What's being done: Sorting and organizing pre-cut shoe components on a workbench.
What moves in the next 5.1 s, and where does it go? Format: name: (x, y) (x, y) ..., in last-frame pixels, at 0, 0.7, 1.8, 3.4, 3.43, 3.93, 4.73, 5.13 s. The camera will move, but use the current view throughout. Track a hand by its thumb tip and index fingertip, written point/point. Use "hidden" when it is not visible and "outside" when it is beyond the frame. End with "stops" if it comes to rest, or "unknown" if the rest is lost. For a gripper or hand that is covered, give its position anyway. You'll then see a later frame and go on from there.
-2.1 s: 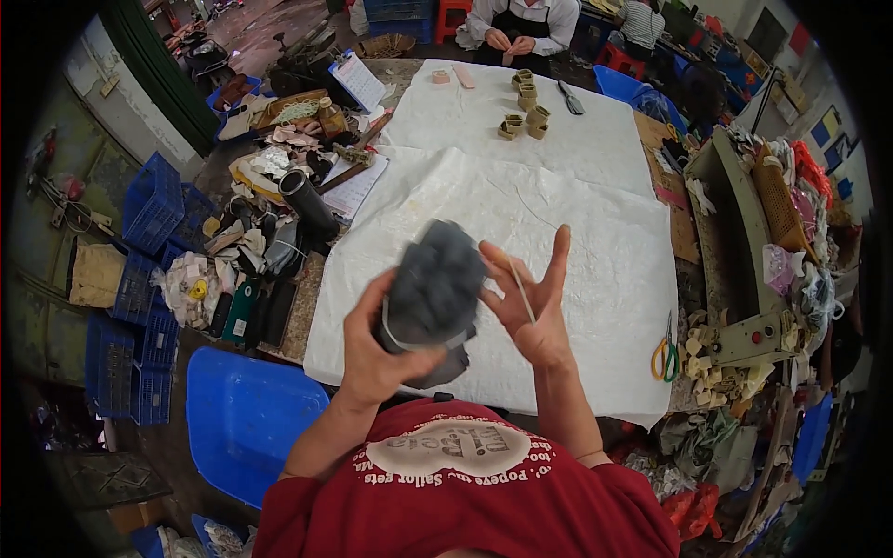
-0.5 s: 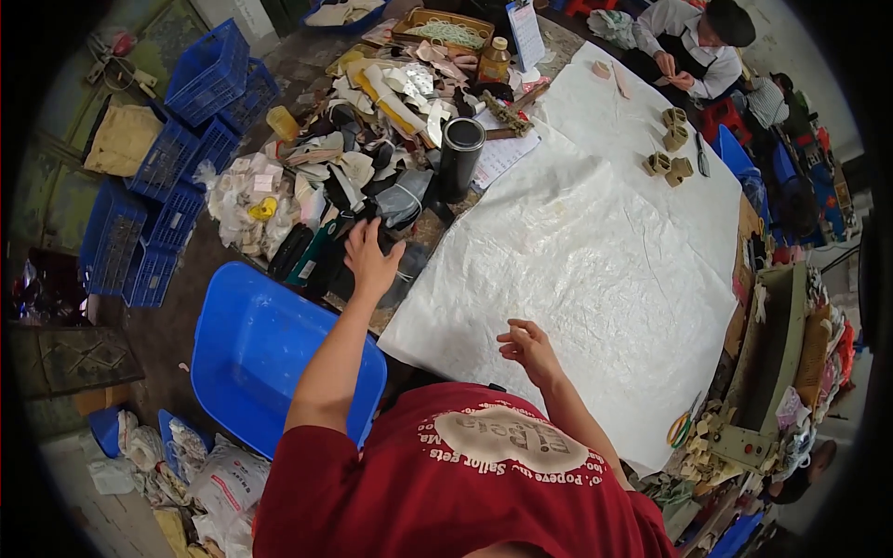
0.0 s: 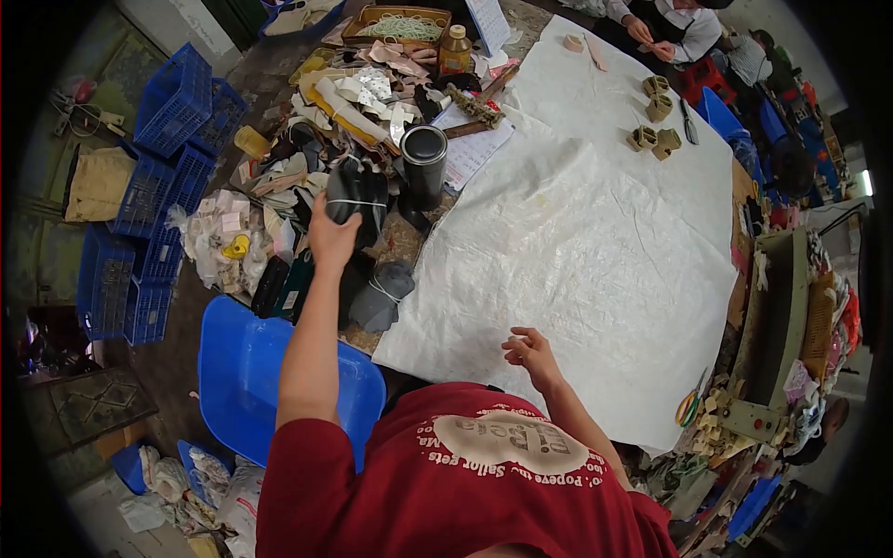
large stack of grey shoe pieces: (357, 199) (505, 329) (525, 380) (448, 301) (450, 302) (442, 306) stops
white elastic band: (357, 202) (508, 331) (531, 389) (522, 297) stops
thin stack of grey shoe pieces: hidden hidden hidden (487, 331) (488, 331) (528, 345) (525, 361) (533, 368)
left hand: (357, 214)/(329, 192) (494, 335)/(488, 307) (518, 391)/(523, 349) (450, 325)/(439, 285) (450, 326)/(440, 285) (507, 357)/(508, 335) (509, 361)/(502, 343) (522, 367)/(514, 357)
right hand: (511, 340)/(510, 331) (503, 338)/(522, 310) (537, 406)/(543, 403) (492, 343)/(500, 330) (490, 341)/(501, 328) (511, 359)/(526, 334) (517, 366)/(535, 344) (522, 380)/(530, 363)

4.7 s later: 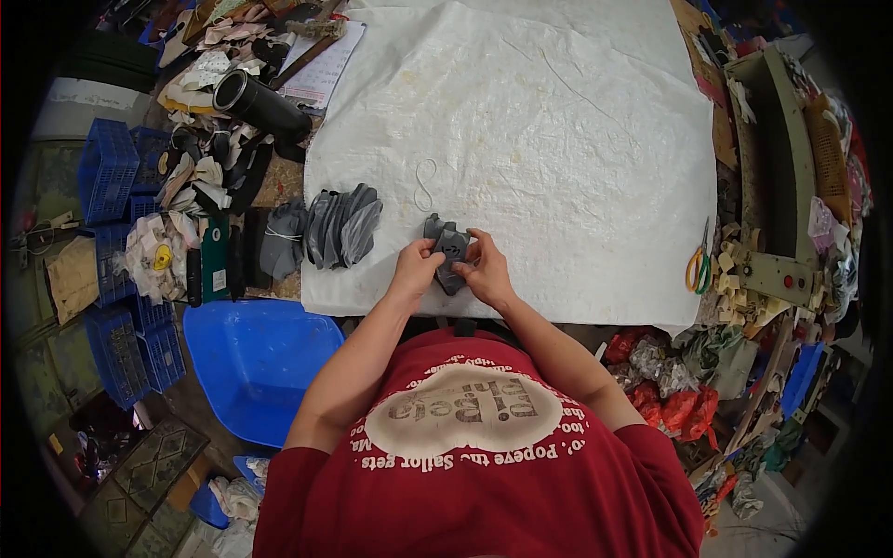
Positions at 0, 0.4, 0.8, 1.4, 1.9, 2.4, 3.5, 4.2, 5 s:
thin stack of grey shoe pieces: (448, 254) (460, 261) (492, 279) (515, 273) (530, 271) (535, 277) stops
thin stack of grey shoe pieces: hidden hidden hidden hidden (447, 255) (458, 261) (497, 258) (507, 257) (494, 259)
left hand: (443, 260)/(435, 243) (457, 262)/(447, 254) (472, 269)/(469, 265) (477, 243)/(487, 250) (500, 257)/(497, 240) (455, 259)/(436, 237) (476, 266)/(490, 242) (479, 270)/(495, 246) (464, 233)/(462, 228)
right hand: (457, 264)/(470, 233) (466, 278)/(471, 256) (485, 259)/(486, 246) (512, 312)/(509, 309) (567, 387)/(569, 376) (512, 271)/(512, 259) (503, 253)/(496, 259) (504, 253)/(501, 260) (525, 310)/(524, 306)

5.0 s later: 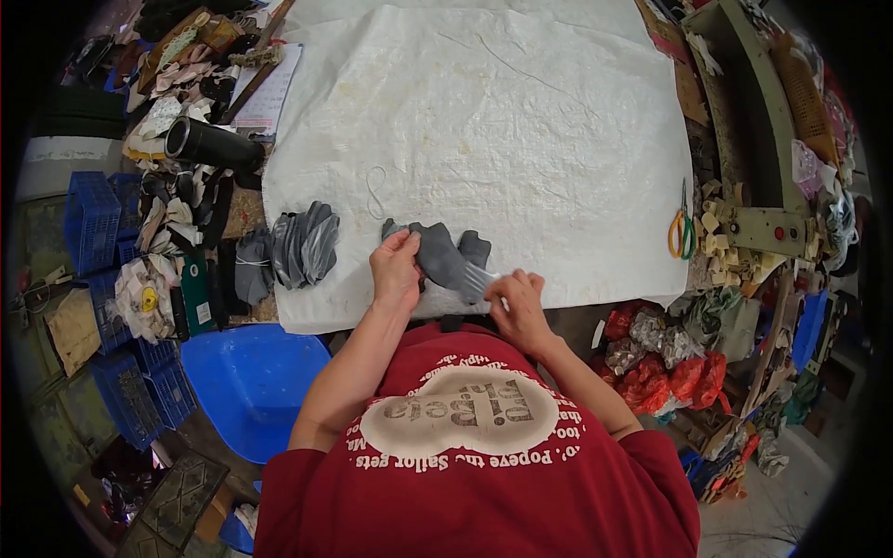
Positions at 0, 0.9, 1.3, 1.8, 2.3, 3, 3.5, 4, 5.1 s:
thin stack of grey shoe pieces: (440, 257) (472, 260) (472, 260) (472, 260) (472, 260) hidden hidden hidden hidden
thin stack of grey shoe pieces: (391, 230) (411, 255) (411, 256) (432, 272) (412, 250) (457, 266) (472, 268) (473, 246) hidden
thin stack of grey shoe pieces: hidden hidden hidden hidden hidden (433, 268) (424, 273) (440, 268) (489, 274)
left hand: (420, 234)/(417, 228) (414, 247)/(392, 231) (409, 247)/(387, 240) (426, 251)/(428, 249) (390, 225)/(402, 228) (437, 258)/(448, 256) (425, 261)/(425, 261) (437, 271)/(442, 249) (470, 253)/(471, 262)
right hand: (493, 302)/(491, 298) (556, 296)/(559, 286) (467, 260)/(467, 249) (435, 253)/(440, 256) (530, 315)/(535, 316) (457, 260)/(470, 257) (475, 252)/(490, 243) (450, 263)/(453, 262) (554, 364)/(554, 343)

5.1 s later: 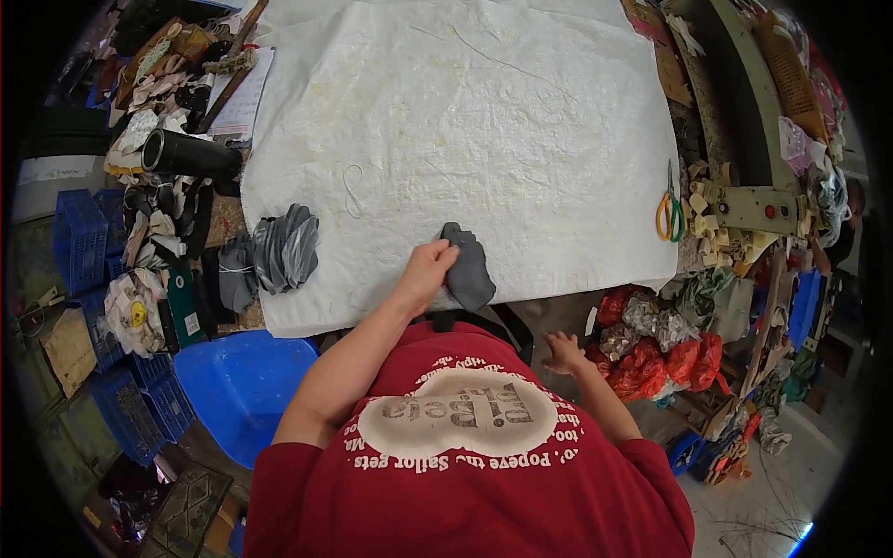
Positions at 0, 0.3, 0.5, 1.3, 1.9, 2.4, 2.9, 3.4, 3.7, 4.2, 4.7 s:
thin stack of grey shoe pieces: (469, 268) (451, 259) (451, 259) (451, 259) (451, 259) (451, 259) (451, 259) (451, 259) (451, 259) (451, 259) hidden
thin stack of grey shoe pieces: hidden hidden hidden (351, 260) (391, 276) (402, 276) (405, 277) (400, 284) (388, 266) (407, 253) (439, 249)
left hand: (452, 247)/(454, 256) (431, 243)/(426, 227) (345, 246)/(327, 224) (361, 259)/(351, 242) (391, 249)/(403, 254) (405, 252)/(412, 262) unknown
right hand: (546, 354)/(545, 333) (540, 291)/(540, 284) (518, 272)/(517, 265) (395, 257)/(398, 247) (410, 250)/(414, 245) (417, 247)/(419, 238) (424, 248)/(424, 242) (416, 267)/(416, 262) (426, 285)/(421, 286) (544, 317)/(538, 308) (458, 283)/(471, 262)

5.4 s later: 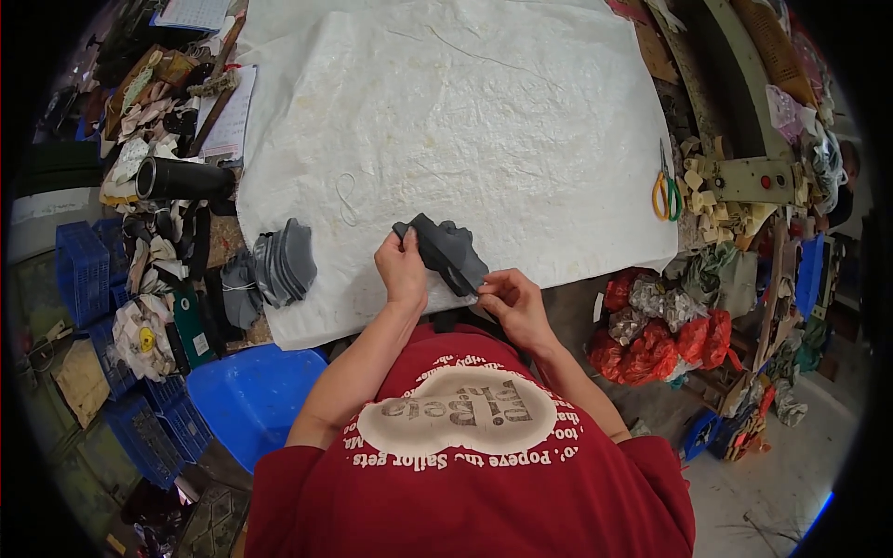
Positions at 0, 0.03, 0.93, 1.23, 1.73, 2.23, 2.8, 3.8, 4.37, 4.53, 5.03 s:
thin stack of grey shoe pieces: hidden hidden hidden hidden hidden (303, 244) (290, 253) (412, 270) (413, 268) (415, 269) (405, 299)
left hand: (410, 228)/(421, 235) (411, 228)/(422, 235) (407, 225)/(418, 228) (403, 220)/(416, 223) (415, 239)/(408, 226) (321, 255)/(303, 234) (318, 258)/(309, 248) (413, 274)/(420, 241) (416, 279)/(420, 243) (418, 279)/(423, 244) (406, 252)/(427, 255)
right hand: (482, 299)/(483, 280) (485, 299)/(487, 280) (458, 289)/(458, 282) (528, 324)/(526, 303) (467, 260)/(478, 235) (485, 235)/(497, 215) (437, 251)/(437, 237) (431, 258)/(429, 264) (435, 258)/(431, 265) (435, 259)/(433, 265) (424, 284)/(420, 281)

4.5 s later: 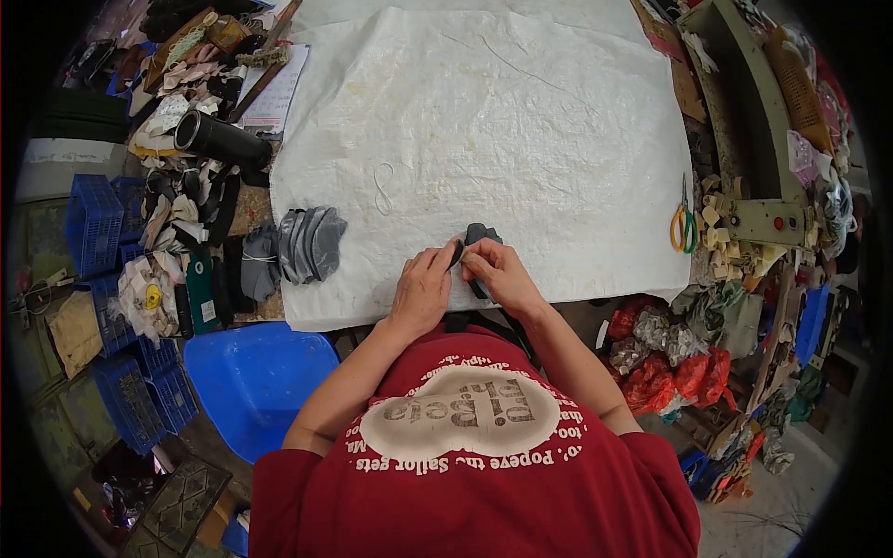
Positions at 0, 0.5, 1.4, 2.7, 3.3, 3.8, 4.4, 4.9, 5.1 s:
thin stack of grey shoe pieces: (455, 255) (443, 282) (479, 266) (479, 266) (479, 266) (479, 266) hidden hidden hidden
thin stack of grey shoe pieces: hidden hidden hidden (429, 240) (416, 259) (403, 198) (465, 244) stops
left hand: (444, 274)/(454, 241) (435, 247)/(456, 252) (461, 239)/(453, 222) (418, 263)/(432, 227) (416, 231)/(437, 225) (397, 183)/(419, 184) (414, 232)/(402, 208) (320, 248)/(307, 229) (331, 239)/(315, 212)
right hand: (464, 257)/(460, 262) (451, 278)/(449, 274) (562, 286)/(564, 277) (449, 235)/(445, 243) (440, 262)/(438, 257) (576, 360)/(583, 356) (512, 240)/(511, 232) (450, 282)/(385, 286) (494, 328)/(420, 331)

